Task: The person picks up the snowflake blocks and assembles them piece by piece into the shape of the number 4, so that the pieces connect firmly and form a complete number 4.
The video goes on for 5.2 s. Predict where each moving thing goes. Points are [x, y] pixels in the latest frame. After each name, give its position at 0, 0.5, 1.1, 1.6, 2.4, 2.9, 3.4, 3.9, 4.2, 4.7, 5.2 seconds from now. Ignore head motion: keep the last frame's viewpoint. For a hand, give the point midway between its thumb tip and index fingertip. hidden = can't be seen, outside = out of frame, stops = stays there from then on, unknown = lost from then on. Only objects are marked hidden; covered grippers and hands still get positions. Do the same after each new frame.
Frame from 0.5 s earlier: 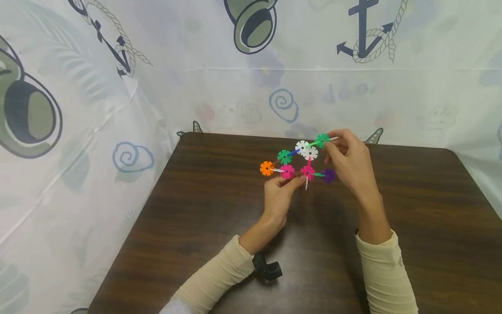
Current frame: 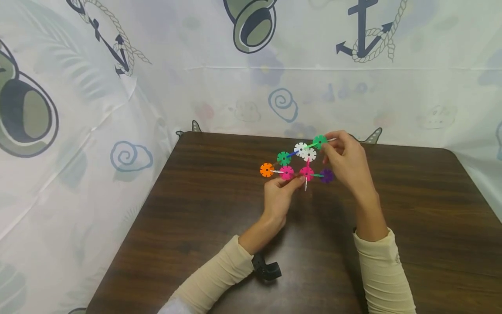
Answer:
colorful snowflake block assembly: [300, 165] [299, 166] [298, 168] [299, 167] [298, 169] [298, 170] [299, 174] [297, 176] [298, 177] [297, 178] hidden
left hand: [297, 176] [296, 177] [296, 178] [295, 179] [295, 179] [295, 180] [296, 183] stops
right hand: [315, 140] [314, 142] [314, 146] [313, 146] [312, 149] [311, 151] [311, 156] [309, 159] stops

